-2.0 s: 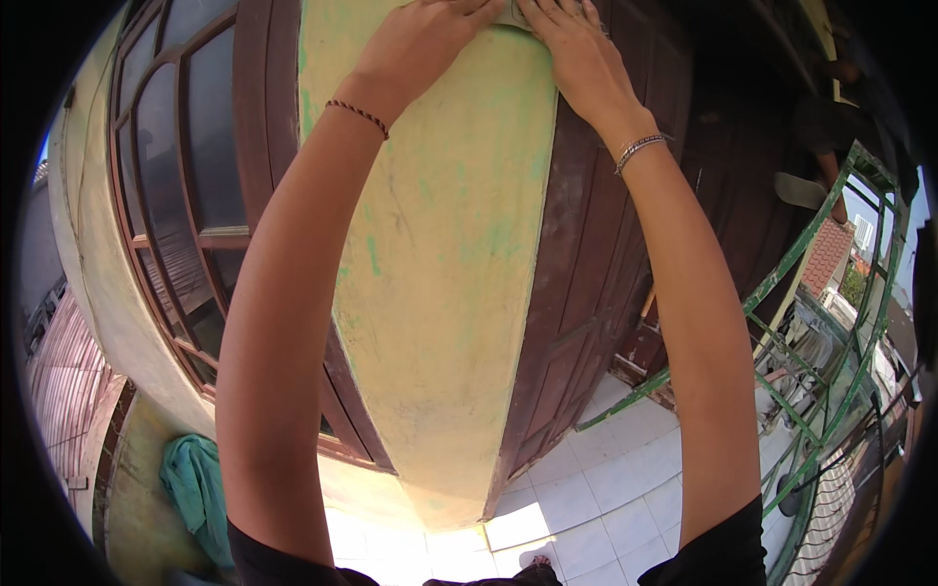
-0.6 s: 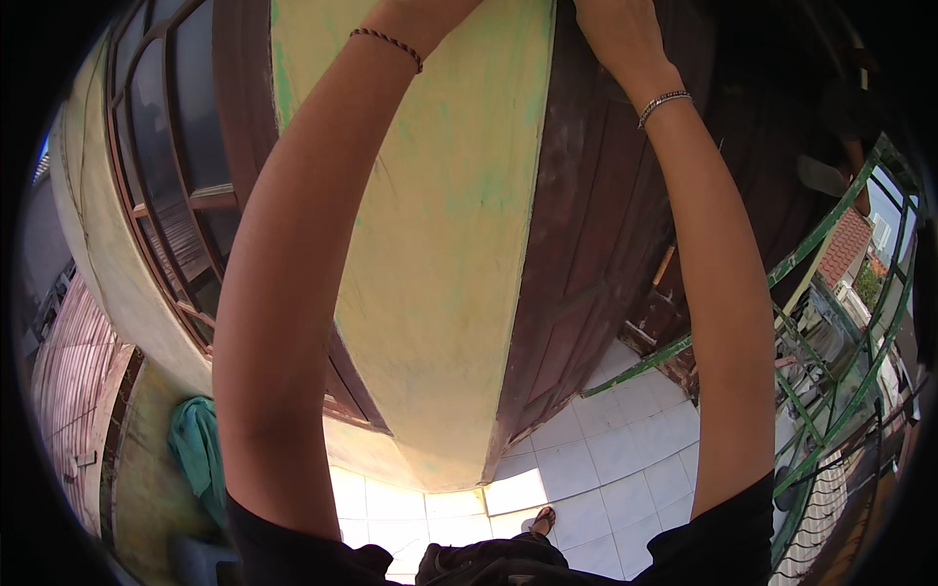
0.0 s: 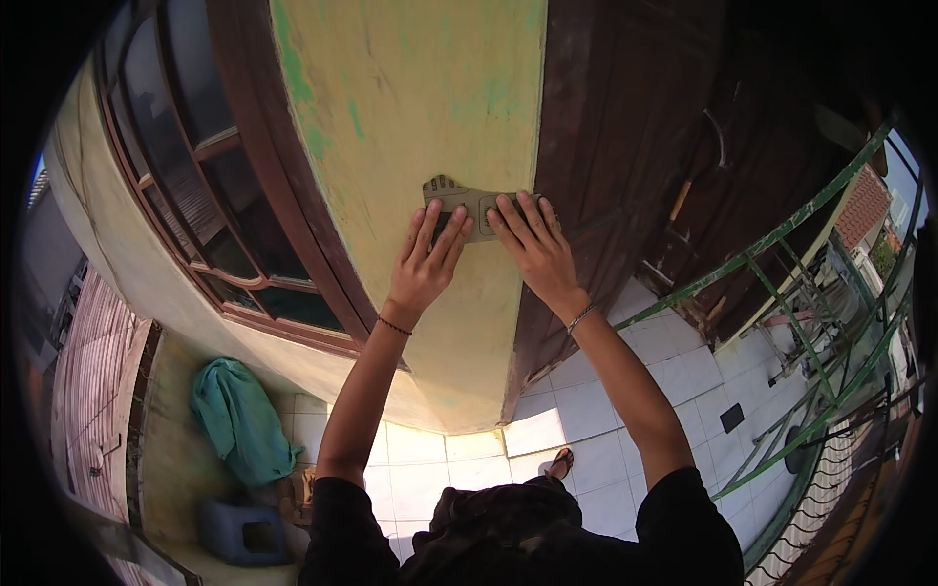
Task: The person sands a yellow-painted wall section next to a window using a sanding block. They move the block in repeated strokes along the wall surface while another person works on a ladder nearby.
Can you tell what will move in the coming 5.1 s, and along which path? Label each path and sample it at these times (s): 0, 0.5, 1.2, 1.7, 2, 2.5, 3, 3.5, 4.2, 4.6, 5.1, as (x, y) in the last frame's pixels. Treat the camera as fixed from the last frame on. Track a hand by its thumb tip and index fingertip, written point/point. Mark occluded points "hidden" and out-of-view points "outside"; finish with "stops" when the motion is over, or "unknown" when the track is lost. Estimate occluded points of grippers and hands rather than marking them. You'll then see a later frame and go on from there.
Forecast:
gray printed sandpaper sheet: (482, 211) (476, 117) (456, 221) (448, 204) (439, 207) (446, 216) (441, 180) (446, 97) outside outside outside
left hand: (448, 234)/(466, 212) (433, 151)/(455, 120) (425, 246)/(437, 221) (414, 235)/(425, 211) (402, 238)/(412, 216) (422, 238)/(435, 207) (417, 205)/(432, 178) (419, 118)/(429, 74) outside outside outside
right hand: (511, 228)/(490, 202) (517, 138)/(489, 106) (492, 230)/(471, 211) (488, 222)/(466, 201) (475, 243)/(463, 214) (478, 234)/(446, 212) (470, 203)/(441, 180) (479, 126)/(441, 97) outside outside outside

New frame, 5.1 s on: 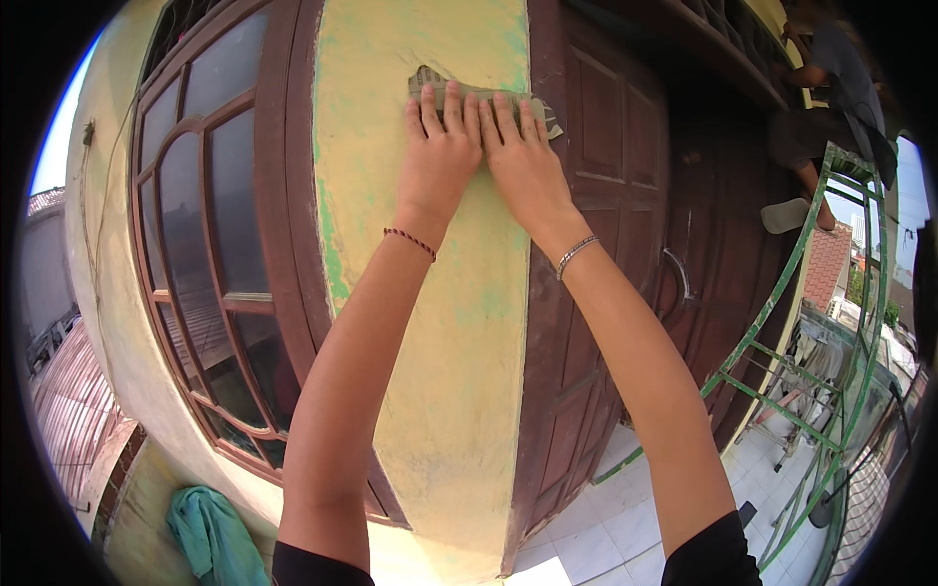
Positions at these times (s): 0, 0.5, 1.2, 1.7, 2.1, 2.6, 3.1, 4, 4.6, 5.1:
gray printed sandpaper sheet: (479, 108) (477, 112) (465, 117) (461, 115) (470, 75) (470, 116) (458, 103) (436, 136) (420, 163) (395, 58)
left hand: (449, 139)/(462, 95) (447, 137)/(459, 99) (431, 137)/(444, 98) (439, 144)/(487, 109) (458, 113)/(502, 66) (447, 142)/(497, 91) (441, 133)/(468, 93) (376, 22)/outside (386, 171)/(370, 121) (381, 79)/(357, 43)
right hand: (503, 149)/(485, 102) (499, 148)/(484, 104) (494, 158)/(480, 115) (526, 171)/(517, 129) (586, 470)/(580, 458) (594, 490)/(594, 469) (495, 150)/(488, 98) (390, 8)/outside (385, 189)/(362, 158) (386, 81)/(374, 53)

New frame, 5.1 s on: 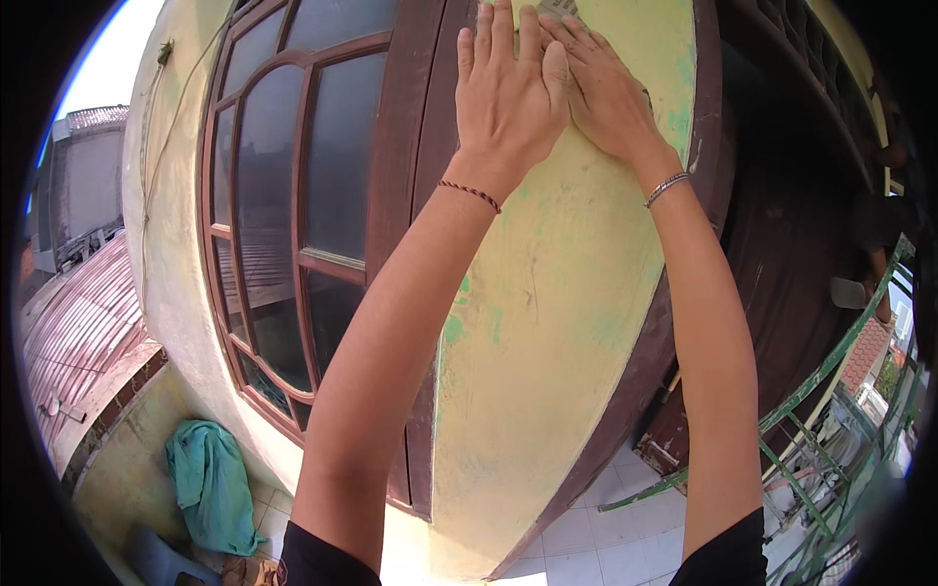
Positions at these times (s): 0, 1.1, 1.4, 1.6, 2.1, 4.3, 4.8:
gray printed sandpaper sheet: (575, 51) (564, 263) (621, 128) (613, 174) hidden (564, 353) (576, 274)
left hand: (562, 69)/(538, 21) (486, 145)/(489, 89) (513, 154)/(519, 102) (526, 157)/(536, 115) (536, 161)/(549, 116) unknown
right hand: (555, 71)/(546, 37) (545, 292)/(535, 250) (609, 162)/(597, 120) (596, 205)/(590, 161) (671, 119)/(673, 91) (565, 362)/(539, 342) (568, 282)/(546, 251)

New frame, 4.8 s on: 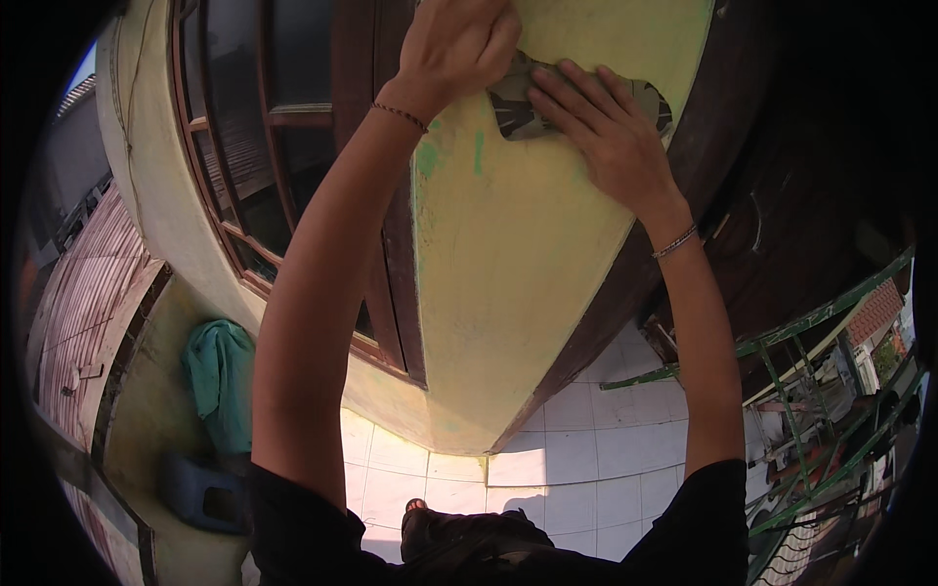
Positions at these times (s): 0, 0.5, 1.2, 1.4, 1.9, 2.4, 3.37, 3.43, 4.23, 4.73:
gray printed sandpaper sheet: (576, 103) (572, 43) hidden outside outside outside outside outside outside outside
left hand: (502, 8)/outside (480, 51)/outside (569, 205)/(600, 156) (553, 209)/(579, 157) (565, 212)/(588, 161) (563, 203)/(592, 158) (557, 160)/(590, 113) (556, 170)/(587, 122) (539, 156)/(575, 115) (533, 158)/(570, 114)
right hand: (566, 112)/(538, 73) (559, 66)/(535, 23) outside outside outside outside outside outside outside outside

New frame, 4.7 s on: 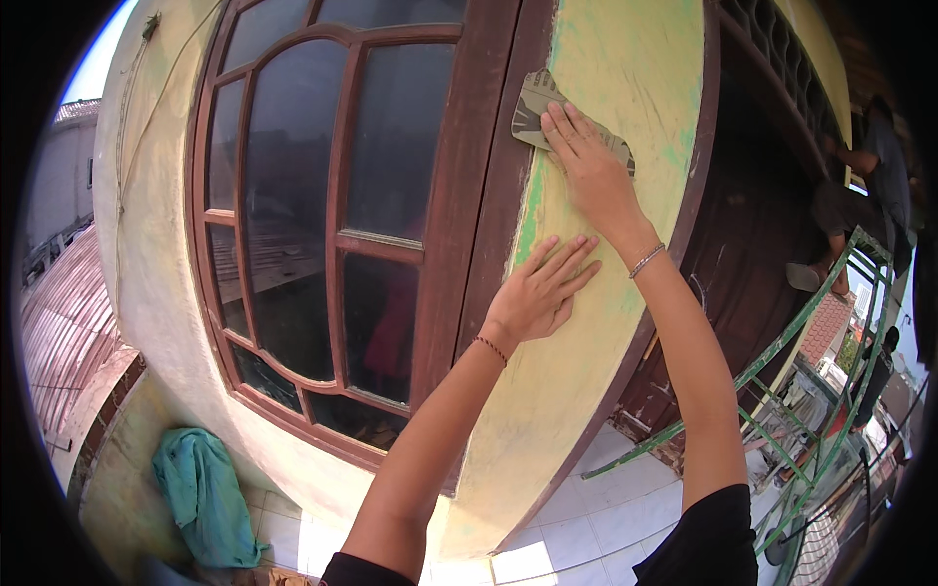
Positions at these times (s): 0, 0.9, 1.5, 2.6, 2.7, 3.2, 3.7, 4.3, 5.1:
gray printed sandpaper sheet: (567, 130) (585, 116) (601, 101) (580, 137) (570, 178) (567, 169) outside (628, 61) (685, 89)
left hand: (572, 295)/(597, 261) (578, 297)/(598, 260) (579, 297)/(599, 259) (573, 298)/(593, 263) (561, 299)/(575, 264) (567, 304)/(579, 267) (584, 319)/(596, 276) (578, 313)/(595, 274) (573, 312)/(592, 275)
right hand: (565, 153)/(544, 117) (587, 139)/(543, 114) (602, 131)/(564, 96) (564, 165)/(551, 122) (549, 205)/(538, 163) (542, 197)/(537, 152) (610, 4)/outside (626, 86)/(599, 40) (685, 112)/(670, 68)

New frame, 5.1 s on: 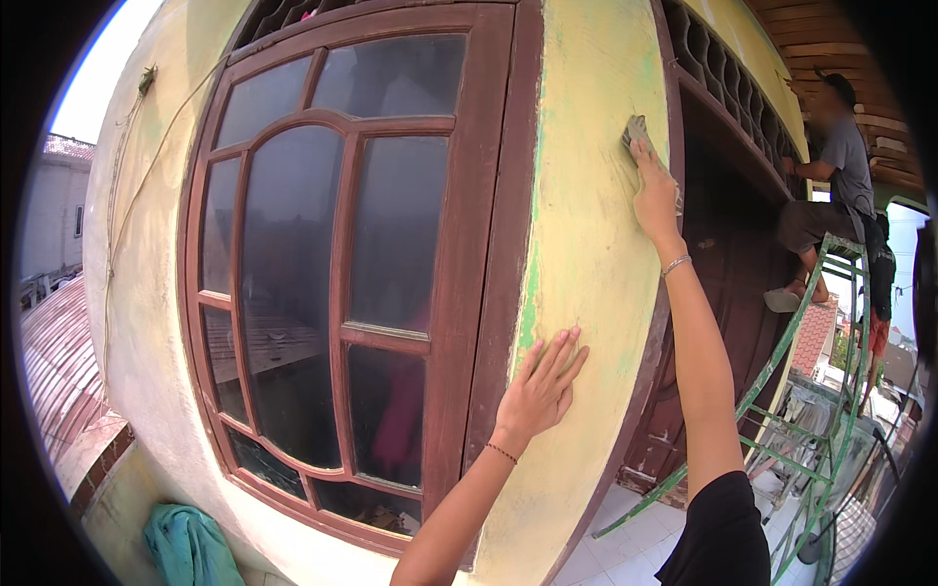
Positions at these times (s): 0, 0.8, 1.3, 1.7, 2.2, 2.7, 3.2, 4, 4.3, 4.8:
gray printed sandpaper sheet: (648, 158) (614, 344) (584, 415) (575, 415) (579, 409) (612, 248) (604, 257) (573, 282) (569, 260) (534, 369)
left hand: (566, 385)/(580, 347) (565, 368)/(561, 325) (530, 441)/(527, 404) (549, 456)/(570, 425) (568, 432)/(584, 408) (599, 269)/(609, 263) (577, 265)/(611, 249) (534, 295)/(569, 268) (526, 267)/(568, 240) (496, 377)/(527, 345)
right hand: (649, 181)/(633, 141) (613, 359)/(594, 333) (573, 425)/(560, 411) (561, 438)/(552, 419) (579, 445)/(576, 423) (628, 544)/(625, 533) (613, 506)/(614, 483) (585, 313)/(590, 273) (573, 291)/(580, 252) (541, 384)/(536, 350)

